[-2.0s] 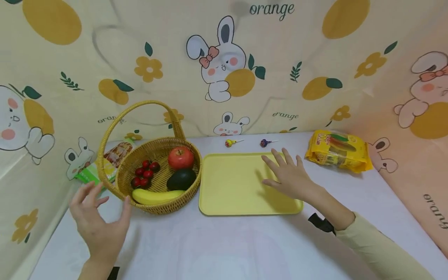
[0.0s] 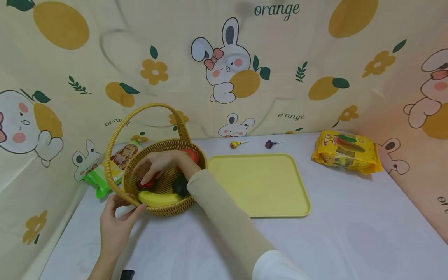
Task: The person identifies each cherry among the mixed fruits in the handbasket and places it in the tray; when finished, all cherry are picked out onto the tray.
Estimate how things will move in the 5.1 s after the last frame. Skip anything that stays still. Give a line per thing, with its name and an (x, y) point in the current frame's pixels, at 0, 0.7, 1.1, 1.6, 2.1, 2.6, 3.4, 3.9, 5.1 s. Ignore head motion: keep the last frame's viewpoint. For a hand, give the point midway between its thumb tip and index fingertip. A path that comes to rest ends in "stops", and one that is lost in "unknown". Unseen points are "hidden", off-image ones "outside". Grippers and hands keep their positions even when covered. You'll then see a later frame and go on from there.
red cherry: (149, 184) (167, 166) (178, 155) (218, 161) stops
right hand: (141, 179) (155, 186) (178, 156) (220, 159) (222, 165) (221, 163) (163, 144) (142, 164) (155, 177)

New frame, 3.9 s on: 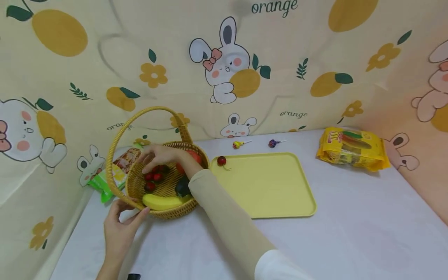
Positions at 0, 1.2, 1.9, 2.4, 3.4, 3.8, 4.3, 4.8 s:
red cherry: (163, 169) hidden (224, 144) (240, 152) (238, 159) stops
red cherry: (158, 177) (158, 177) (158, 177) (158, 177) (158, 177) (158, 177) (158, 177) (157, 191)
right hand: (145, 167) (158, 180) (224, 145) (243, 153) (241, 159) (200, 144) (147, 177) (151, 189)

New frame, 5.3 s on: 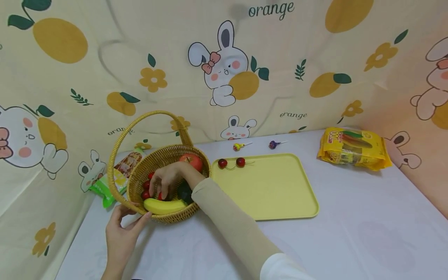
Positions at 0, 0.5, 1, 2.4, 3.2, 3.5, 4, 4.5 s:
red cherry: (160, 194) (176, 162) (255, 155) (266, 160) stops
right hand: (161, 196) (178, 166) (254, 155) (253, 148) (142, 179) (141, 192) (144, 197) (155, 194)

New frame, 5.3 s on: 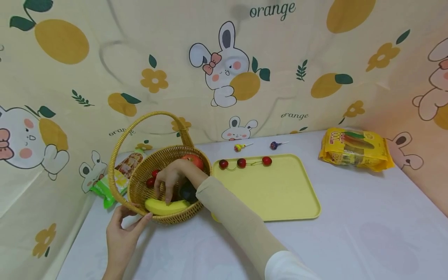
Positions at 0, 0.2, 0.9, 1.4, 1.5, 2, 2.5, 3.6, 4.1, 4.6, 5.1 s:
red cherry: hidden hidden hidden (176, 166) (193, 161) (227, 178) (228, 180) stops
red cherry: (156, 173) (156, 173) (156, 173) (156, 173) (156, 173) (156, 173) (156, 173) (156, 173) (156, 177) (157, 181) (154, 193)
right hand: (166, 201) (168, 200) (166, 198) (180, 168) (196, 164) (228, 180) (229, 184) (142, 172) (149, 178) (157, 177) (157, 187)

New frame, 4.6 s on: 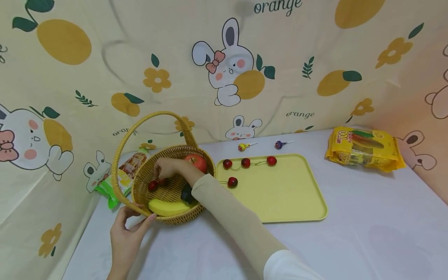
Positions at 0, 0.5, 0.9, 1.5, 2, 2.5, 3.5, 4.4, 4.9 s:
red cherry: (160, 181) (158, 194) (158, 191) (158, 176) (233, 162) (254, 172) (252, 177) stops
red cherry: (153, 186) (153, 186) (153, 186) (153, 186) (153, 186) (153, 186) (153, 186) (156, 184) (221, 149)
right hand: (161, 177) (161, 187) (161, 195) (164, 185) (233, 165) (255, 175) (147, 186) (155, 190) (216, 155)

